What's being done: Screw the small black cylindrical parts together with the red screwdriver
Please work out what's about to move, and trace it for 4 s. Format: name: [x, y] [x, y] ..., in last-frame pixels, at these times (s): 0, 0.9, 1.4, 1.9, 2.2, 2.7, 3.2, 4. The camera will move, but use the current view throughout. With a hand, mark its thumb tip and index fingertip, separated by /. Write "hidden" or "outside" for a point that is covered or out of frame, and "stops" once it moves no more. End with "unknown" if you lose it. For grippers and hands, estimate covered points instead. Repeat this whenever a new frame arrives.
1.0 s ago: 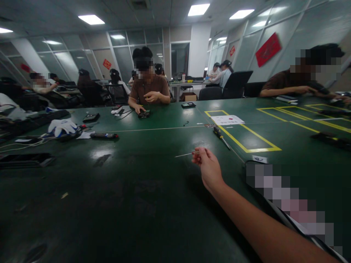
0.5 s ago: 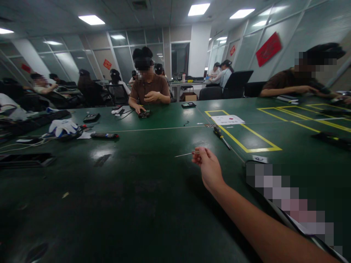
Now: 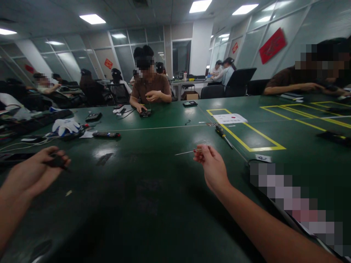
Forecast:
red-handled screwdriver: [195, 151] [191, 165] [190, 166] [186, 169] [188, 166] [189, 167] [187, 169] [185, 167]
black cylinder with silver rim: [57, 161] [171, 173] [171, 173] [169, 171] stops
left hand: [72, 158]/[73, 148] [175, 179]/[176, 165] [175, 178]/[177, 167] [174, 175]/[175, 164] stops
right hand: [201, 143]/[197, 147] [192, 161]/[189, 163] [192, 164]/[188, 163] [188, 168]/[185, 167] [191, 165]/[187, 164] [190, 166]/[187, 165] [189, 167]/[185, 167] [188, 165]/[184, 164]

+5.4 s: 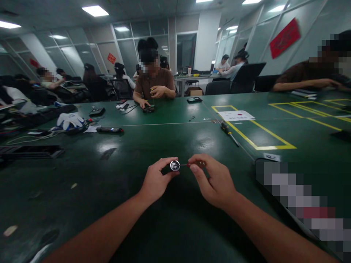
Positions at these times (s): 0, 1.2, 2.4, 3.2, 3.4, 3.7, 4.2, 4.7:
red-handled screwdriver: [190, 164] [188, 165] [193, 155] [188, 159] [189, 159] [186, 164] [189, 158] [193, 155]
black cylinder with silver rim: [173, 167] [171, 165] [168, 161] [167, 160] [167, 161] [167, 163] [168, 164] [167, 161]
left hand: [177, 171]/[178, 159] [176, 169]/[177, 157] [171, 165]/[172, 154] [171, 164]/[171, 153] [171, 164]/[171, 154] [171, 165]/[172, 155] [171, 167]/[173, 156] [171, 164]/[172, 154]
right hand: [194, 165]/[190, 164] [189, 168]/[184, 166] [200, 148]/[194, 151] [193, 157]/[188, 157] [193, 157]/[188, 157] [190, 162]/[184, 165] [194, 154]/[189, 155] [202, 147]/[196, 151]

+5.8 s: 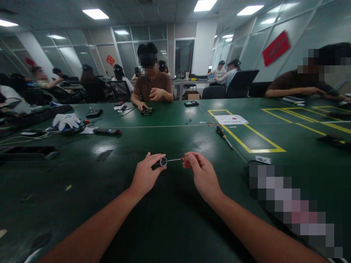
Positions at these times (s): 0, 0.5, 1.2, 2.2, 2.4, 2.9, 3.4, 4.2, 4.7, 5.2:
right hand: [189, 154]/[184, 155] [195, 150]/[191, 154] [188, 156]/[185, 156] [185, 160]/[181, 160] [188, 158]/[181, 162] [193, 151]/[190, 158] [192, 153]/[187, 154] [191, 151]/[187, 154] [196, 149]/[192, 154] [194, 152]/[189, 153]

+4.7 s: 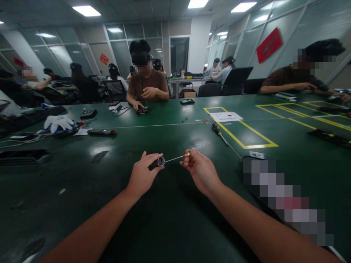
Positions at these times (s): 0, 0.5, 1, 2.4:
red-handled screwdriver: [183, 156] [182, 156] [181, 158] [189, 150]
small round black insert: hidden [162, 163] [162, 163] [174, 158]
right hand: [191, 147]/[187, 152] [189, 150]/[184, 151] [187, 153]/[182, 154] [193, 151]/[189, 146]

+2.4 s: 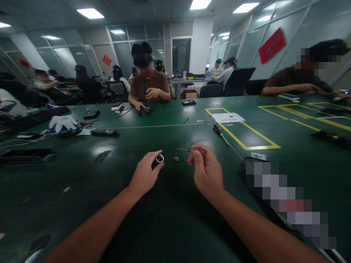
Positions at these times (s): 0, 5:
left hand: [161, 163]/[163, 151] [74, 151]/[71, 142]
right hand: [194, 151]/[190, 147] [181, 156]/[180, 155]

